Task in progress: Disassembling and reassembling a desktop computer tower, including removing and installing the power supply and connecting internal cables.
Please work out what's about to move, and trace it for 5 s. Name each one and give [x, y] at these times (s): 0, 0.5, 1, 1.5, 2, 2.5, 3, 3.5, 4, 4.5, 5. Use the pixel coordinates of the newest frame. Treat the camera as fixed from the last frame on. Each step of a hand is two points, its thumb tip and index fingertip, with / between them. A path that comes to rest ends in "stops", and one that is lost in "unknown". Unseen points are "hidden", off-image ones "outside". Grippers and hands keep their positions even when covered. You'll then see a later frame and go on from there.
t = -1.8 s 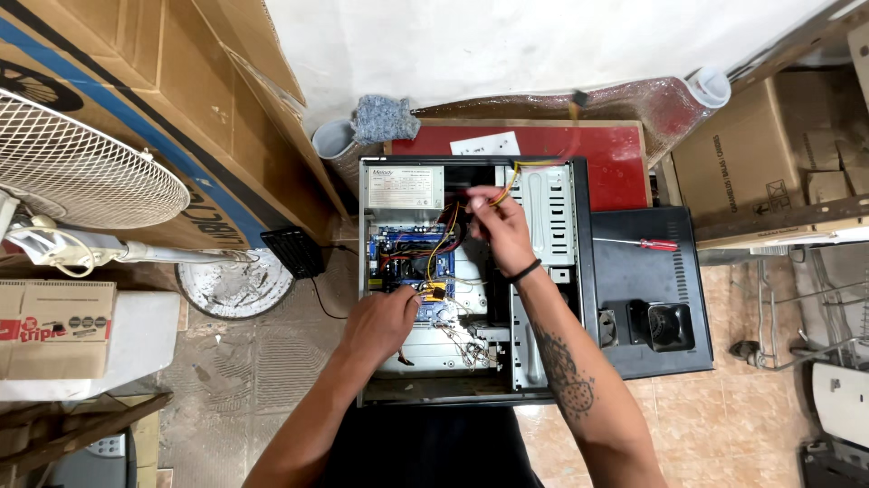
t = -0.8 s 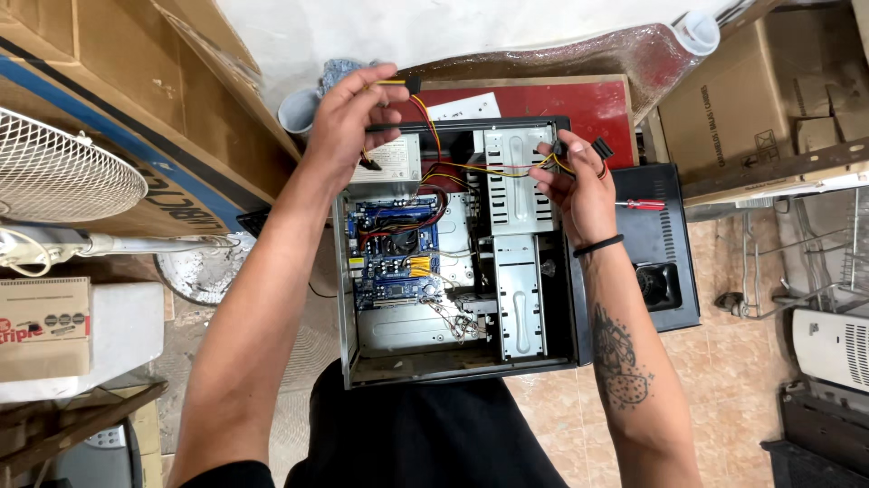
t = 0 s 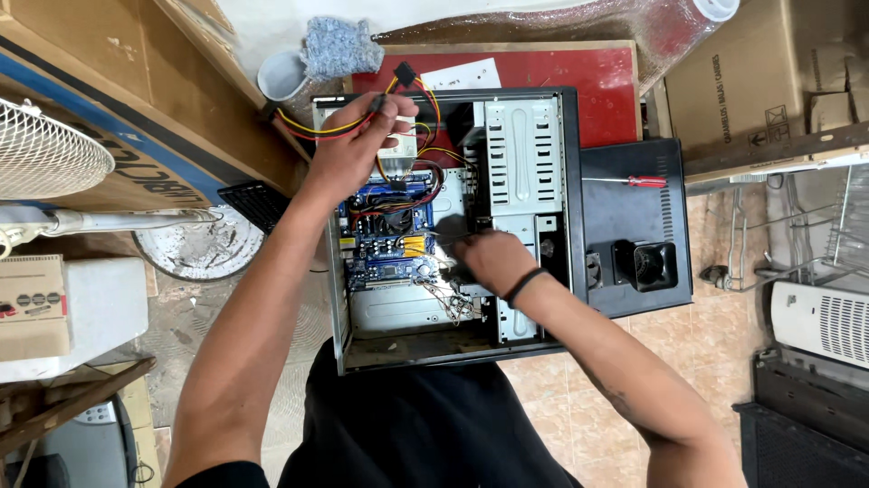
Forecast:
bundle of yellow, red and black power cables: [380, 115] [397, 188] [405, 186] [467, 92] [520, 199] [511, 203] [511, 203] [511, 203] [511, 203] [509, 201] [474, 217]
left hand: [394, 107]/[409, 105] [420, 190]/[434, 181] [419, 188]/[428, 179] [517, 105]/[499, 67] [516, 179]/[538, 170] [302, 249]/[306, 240] [337, 266]/[343, 257] [339, 266]/[342, 256] [334, 258]/[345, 257] [295, 254]/[299, 248] [378, 248]/[379, 218]
right hand: [472, 257]/[466, 256] [471, 249]/[477, 255] [460, 196]/[471, 200] [475, 225]/[460, 224] [393, 247]/[389, 241] [378, 257]/[376, 256] [382, 253]/[382, 257] [387, 250]/[385, 250] [383, 255]/[381, 254] [530, 209]/[538, 183] [496, 235]/[495, 229]

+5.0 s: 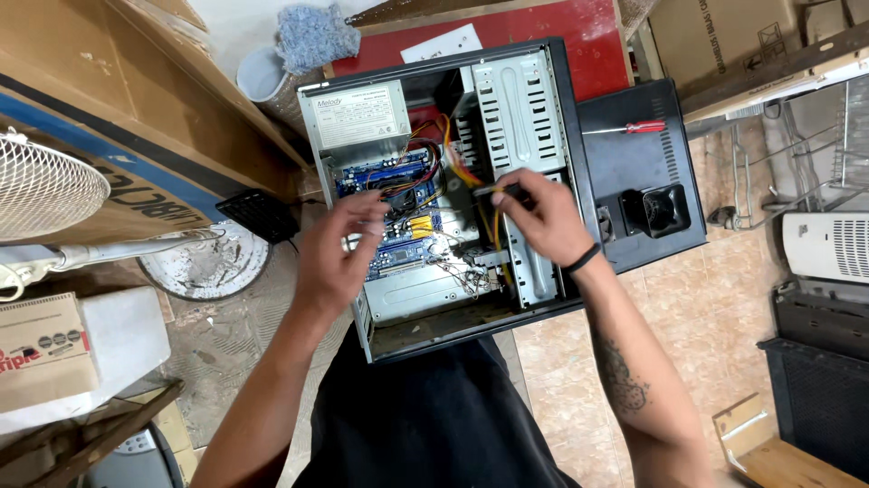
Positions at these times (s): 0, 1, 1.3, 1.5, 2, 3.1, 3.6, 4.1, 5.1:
bundle of yellow, red and black power cables: [472, 184] [429, 228] [428, 221] [427, 214] [432, 214] [426, 225] [441, 221] stops
left hand: [381, 226]/[377, 196] [425, 241]/[422, 235] [417, 223]/[417, 222] [421, 220]/[421, 217] [424, 220]/[428, 202] [462, 265]/[459, 263] [461, 262]/[462, 266] [456, 260]/[461, 269] [465, 264]/[464, 271]
right hand: [497, 198]/[495, 192] [450, 251]/[444, 224] [475, 247]/[464, 223] [477, 250]/[468, 234] [474, 248]/[460, 244] [569, 216]/[559, 213] [568, 213]/[562, 212] [561, 216]/[558, 214] [555, 220]/[556, 216]

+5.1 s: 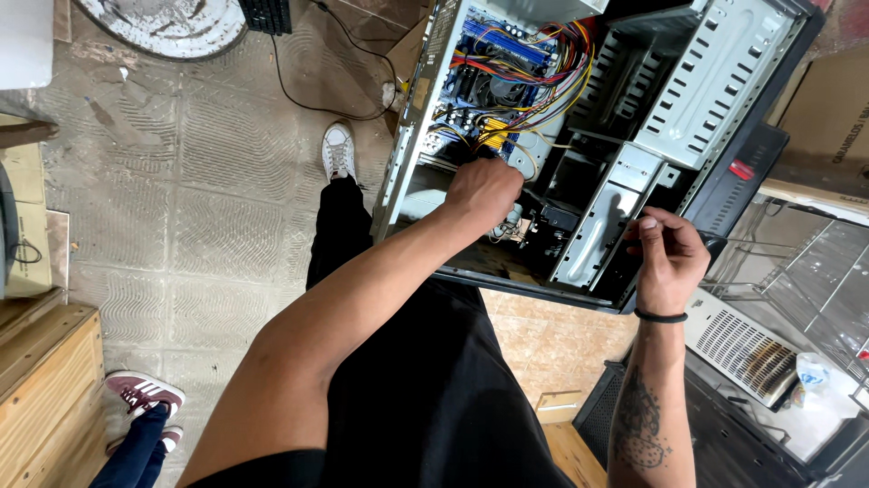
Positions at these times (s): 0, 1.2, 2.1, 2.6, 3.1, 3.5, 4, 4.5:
bundle of yellow, red and black power cables: [508, 131] [505, 129] [494, 109] [494, 122] [499, 129] [547, 144] [561, 127] [590, 54]
left hand: [504, 197]/[498, 204] [508, 202]/[516, 204] [308, 189]/[308, 179] [306, 168]/[308, 158] [434, 144]/[437, 132] [519, 164]/[564, 138] [562, 142]/[577, 120] [586, 71]/[600, 46]
right hand: [647, 216]/[647, 211] [647, 214]/[647, 208] [454, 146]/[451, 118] [454, 168]/[460, 154] [489, 170]/[490, 176] [529, 161]/[517, 150] [525, 159]/[508, 157] [612, 137]/[613, 117]

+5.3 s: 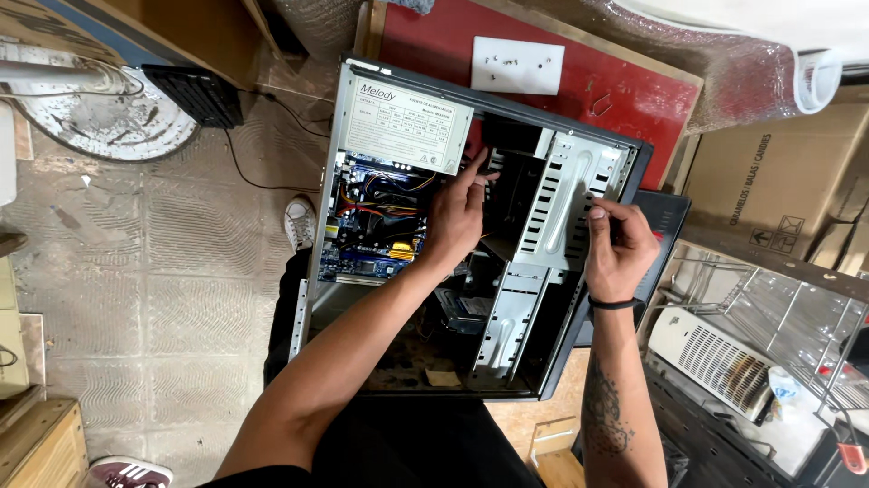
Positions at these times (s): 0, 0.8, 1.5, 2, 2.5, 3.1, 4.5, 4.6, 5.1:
bundle of yellow, red and black power cables: [468, 203] [476, 188] [474, 195] [473, 194] [471, 194] [476, 192] [425, 208] stops
left hand: [479, 184]/[490, 148] [488, 147]/[496, 131] [498, 146]/[501, 162] [489, 140]/[486, 136] [492, 139]/[488, 139] [502, 135]/[493, 138] [391, 135]/[325, 70] [381, 115]/[334, 70] [362, 107]/[339, 80]
right hand: [600, 205]/[597, 199] [592, 208]/[588, 204] [589, 209]/[586, 205] [588, 212]/[585, 208] [586, 212]/[584, 208] [584, 214]/[581, 213] [569, 213]/[564, 202] [525, 214]/[526, 188] [446, 162]/[467, 118]

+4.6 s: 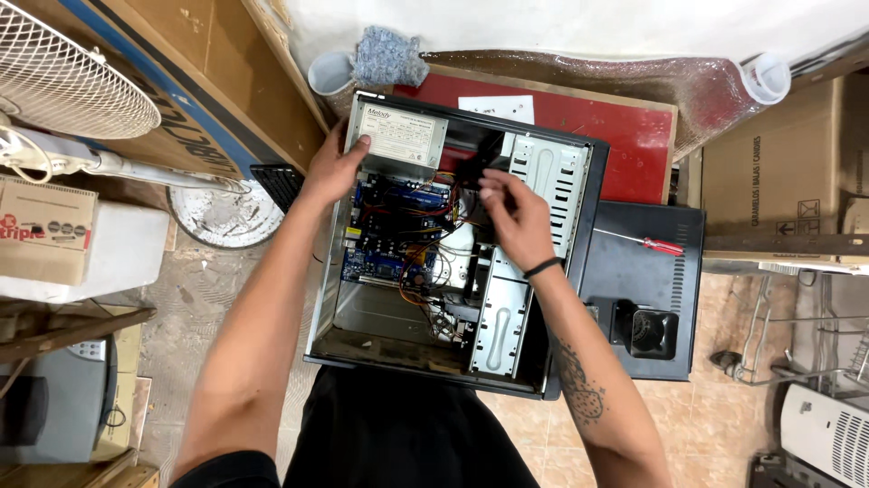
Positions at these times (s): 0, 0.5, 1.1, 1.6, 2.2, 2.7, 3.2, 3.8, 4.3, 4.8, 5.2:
left hand: [374, 135]/[349, 119] [362, 131]/[353, 126] [364, 96]/[355, 77] [382, 100]/[382, 103] [364, 104]/[353, 80] [348, 146]/[345, 134] [405, 116]/[397, 95] [417, 114]/[413, 106] [335, 143]/[326, 121] [291, 212]/[282, 208] [311, 280]/[302, 281]
right hand: [487, 191]/[485, 171] [427, 167]/[444, 139] [594, 356]/[597, 347] [462, 379]/[470, 369] [443, 376]/[485, 371] [445, 378]/[491, 381] [419, 345]/[464, 371] [416, 352]/[458, 362] [433, 389]/[488, 373] [525, 342]/[563, 297] [564, 302]/[588, 247]

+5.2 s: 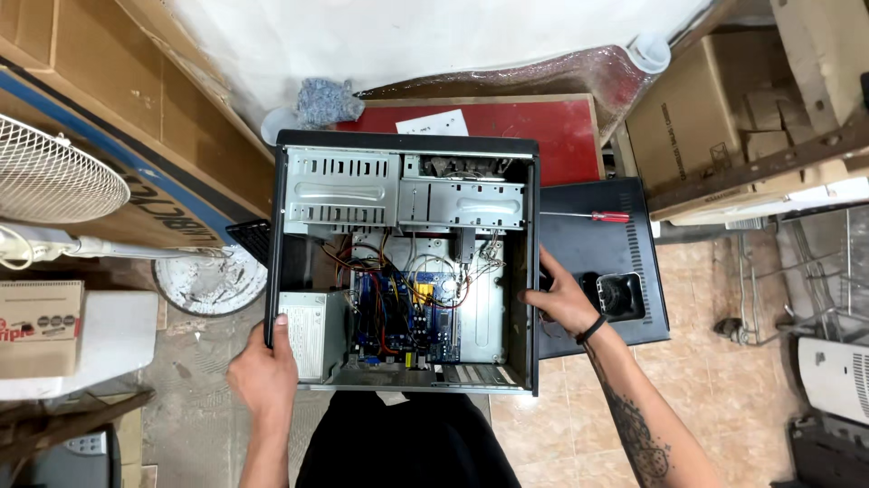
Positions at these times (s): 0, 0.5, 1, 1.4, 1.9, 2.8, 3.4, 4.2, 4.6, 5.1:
red-handled screwdriver: [591, 216] [591, 216] [591, 216] [591, 216] [579, 217] [574, 298] [380, 427] [402, 487] [443, 472] [552, 390]
left hand: [281, 321]/[275, 325] [295, 324]/[290, 333] [298, 321]/[285, 332] [280, 325]/[275, 334] [278, 324]/[274, 335] [288, 334]/[300, 316] [301, 407]/[304, 373] [329, 387]/[335, 334] [328, 394]/[322, 343] [273, 339]/[273, 317]
right hand: [523, 294]/[535, 239] [522, 280]/[531, 232] [531, 270]/[527, 240] [589, 230]/[589, 212] [603, 224]/[596, 217] [569, 345]/[562, 340] [386, 468]/[378, 469] outside outside [550, 400]/[553, 381]

